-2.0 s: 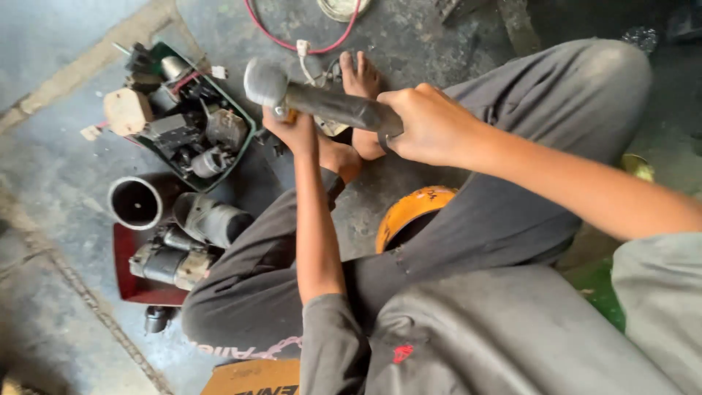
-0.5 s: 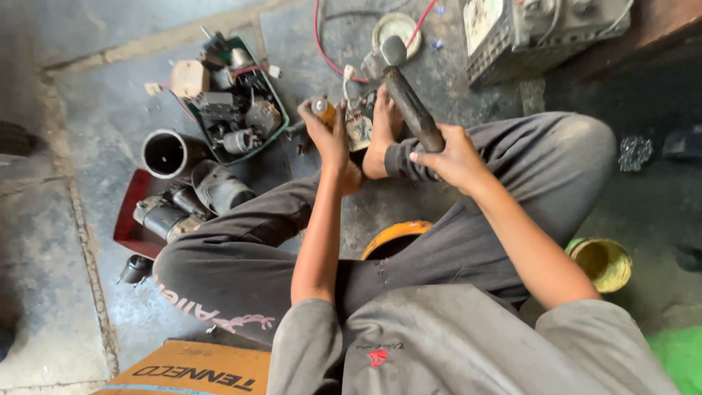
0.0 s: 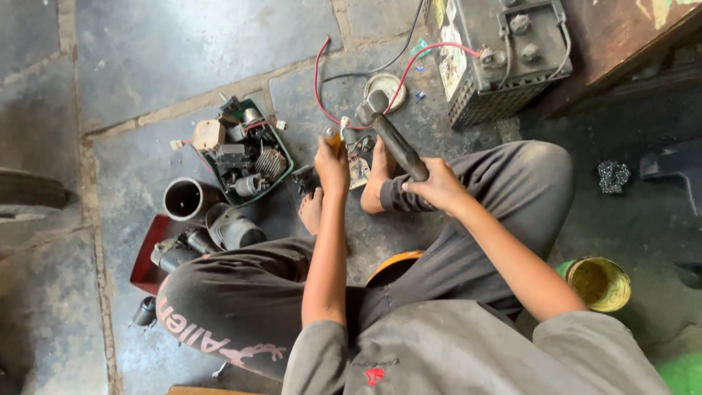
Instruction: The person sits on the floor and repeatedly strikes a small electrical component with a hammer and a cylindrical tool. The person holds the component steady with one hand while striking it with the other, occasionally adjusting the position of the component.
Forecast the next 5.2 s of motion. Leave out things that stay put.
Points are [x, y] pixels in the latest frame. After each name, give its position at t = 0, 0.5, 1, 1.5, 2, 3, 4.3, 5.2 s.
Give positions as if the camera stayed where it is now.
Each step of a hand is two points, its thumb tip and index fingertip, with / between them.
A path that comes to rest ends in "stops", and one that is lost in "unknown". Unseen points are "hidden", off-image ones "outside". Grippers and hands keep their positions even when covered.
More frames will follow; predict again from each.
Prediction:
hammer: [397, 145] [397, 111] [435, 144] [400, 95] [487, 131] [452, 172] [415, 177] [409, 156]
orange-handled screwdriver: [333, 143] [339, 141] [332, 143] [343, 140] [309, 142] [340, 157] [339, 186] [303, 165]
left hand: [342, 138]/[330, 138] [348, 143]/[336, 140] [341, 147]/[329, 141] [346, 150]/[335, 139] [319, 140]/[308, 137] [355, 155]/[338, 148] [347, 179]/[338, 173] [300, 153]/[289, 158]
right hand: [406, 185]/[407, 169] [384, 155]/[392, 142] [423, 201]/[439, 189] [384, 133]/[397, 133] [448, 170]/[466, 167] [430, 169]/[442, 174] [400, 181]/[401, 185] [390, 154]/[393, 162]

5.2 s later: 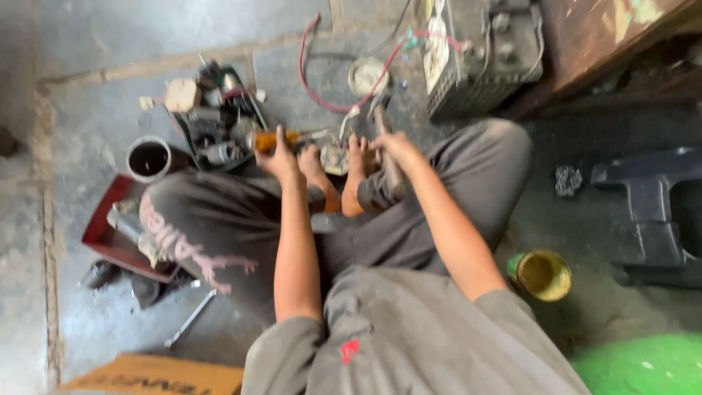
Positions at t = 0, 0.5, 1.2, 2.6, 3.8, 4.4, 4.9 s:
hammer: [386, 143] [386, 157] [387, 154] [360, 118] [400, 138] [408, 133] [394, 136]
orange-handled screwdriver: [280, 139] [288, 147] [309, 136] [317, 131] [333, 121] [302, 130] [293, 136]
left hand: [278, 127]/[266, 131] [291, 142]/[279, 137] [314, 129]/[298, 114] [325, 133]/[312, 128] [343, 122]/[327, 120] [315, 129]/[306, 123] [308, 130]/[298, 129]
right hand: [368, 139]/[370, 146] [369, 150]/[372, 163] [373, 157]/[376, 165] [369, 157]/[386, 150] [385, 169]/[408, 168] [390, 152]/[406, 154] [377, 155]/[389, 159]

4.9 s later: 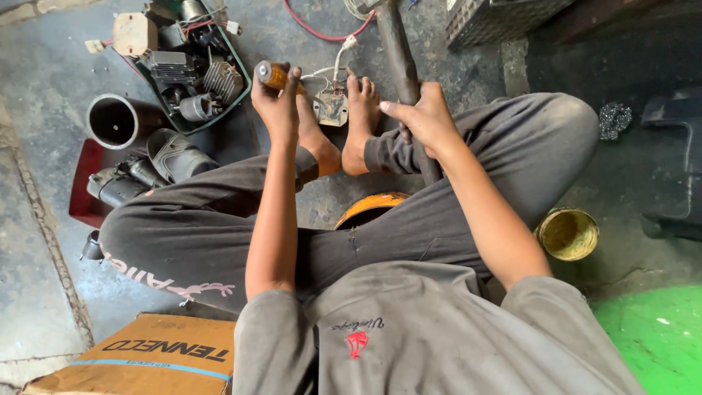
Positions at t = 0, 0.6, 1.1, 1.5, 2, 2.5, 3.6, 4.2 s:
hammer: [405, 77] [403, 88] [403, 65] [398, 64] [391, 71] [414, 69] [398, 74] [381, 77]
orange-handled screwdriver: [279, 79] [273, 78] [301, 48] [306, 56] [304, 56] [302, 67] [356, 37] [351, 48]
left hand: [296, 70]/[284, 68] [275, 53]/[268, 67] [314, 30]/[292, 33] [313, 41]/[276, 22] [321, 56]/[306, 46] [320, 69]/[309, 62] [350, 56]/[343, 34] [362, 72]/[347, 60]
right hand: [384, 104]/[398, 108] [383, 111]/[390, 110] [389, 102]/[401, 100] [387, 103]/[396, 96] [387, 117]/[394, 111] [375, 112]/[386, 96] [388, 112]/[398, 107] [371, 113]/[382, 115]

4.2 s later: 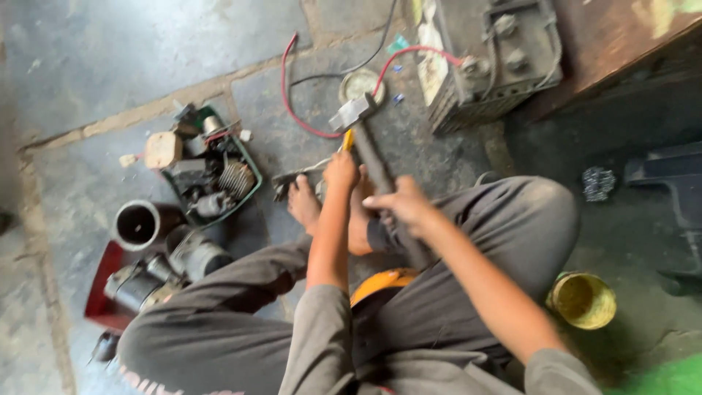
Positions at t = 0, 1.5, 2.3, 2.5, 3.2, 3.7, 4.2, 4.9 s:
hammer: [375, 170] [348, 146] [379, 250] [390, 215] [366, 197] [366, 199] [368, 205] [343, 182]
orange-handled screwdriver: [348, 143] [132, 222] [310, 193] [305, 182] [303, 177] [299, 177] [299, 177] [290, 176]
left hand: [359, 161]/[345, 152] [203, 223]/[132, 185] [318, 187]/[304, 180] [315, 185]/[297, 172] [309, 181]/[297, 164] [307, 178]/[297, 162] [310, 178]/[296, 167] [302, 158]/[289, 165]
right hand: [369, 202]/[379, 203] [329, 210]/[343, 206] [332, 211]/[340, 210] [354, 191]/[363, 192] [339, 197]/[345, 195] [342, 200]/[351, 195] [340, 203]/[347, 189] [333, 214]/[350, 194]

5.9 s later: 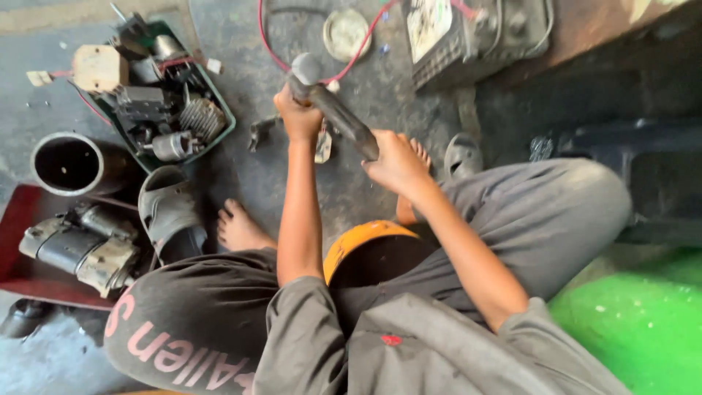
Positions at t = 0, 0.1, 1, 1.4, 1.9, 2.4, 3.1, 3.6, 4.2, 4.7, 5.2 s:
hammer: [342, 115] [358, 94] [341, 117] [375, 96] [361, 125] [337, 133] [347, 95] [384, 99] [397, 100] [380, 94] [410, 115]
orange-handled screwdriver: [302, 96] [304, 95] [299, 108] [297, 106] [294, 106] [294, 107] [294, 109] [275, 115] [265, 113] [306, 114] [308, 116]
left hand: [319, 85]/[313, 86] [317, 78]/[309, 86] [309, 96]/[306, 96] [314, 94]/[302, 103] [306, 95]/[295, 97] [309, 93]/[304, 92] [307, 95]/[296, 101] [290, 100]/[284, 112] [284, 101]/[276, 114] [321, 106]/[309, 113] [321, 107]/[312, 115]
right hand: [363, 160]/[371, 143] [373, 147]/[382, 131] [363, 166]/[372, 154] [383, 157]/[391, 136] [373, 166]/[382, 157] [364, 170]/[369, 157] [369, 149]/[375, 129] [383, 152]/[390, 137] [383, 156]/[392, 144] [386, 142]/[403, 113] [395, 163]/[415, 158]

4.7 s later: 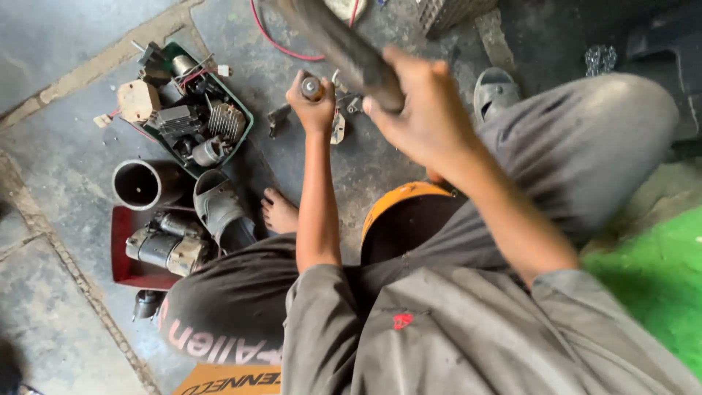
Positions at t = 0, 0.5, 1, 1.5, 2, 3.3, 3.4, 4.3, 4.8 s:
hammer: [349, 53] [405, 62] [403, 98] [389, 101] [364, 133] [341, 88] [339, 82] [350, 118] [324, 102]
orange-handled screwdriver: [311, 89] [314, 91] [273, 100] [272, 104] [274, 104] [280, 104] [277, 106] [275, 110] [291, 101]
left hand: [324, 77]/[315, 87] [325, 78]/[317, 88] [285, 79]/[281, 98] [284, 83]/[281, 101] [286, 80]/[284, 99] [288, 82]/[286, 95] [285, 84]/[282, 96] [284, 89]/[282, 105] [309, 86]/[296, 81]
right hand: [369, 102]/[379, 66] [401, 118]/[421, 108] [392, 132]/[407, 119] [384, 144]/[394, 130] [354, 163]/[367, 154] [357, 132]/[368, 106] [351, 127]/[363, 105] [358, 171]/[366, 157] [344, 138]/[352, 124]

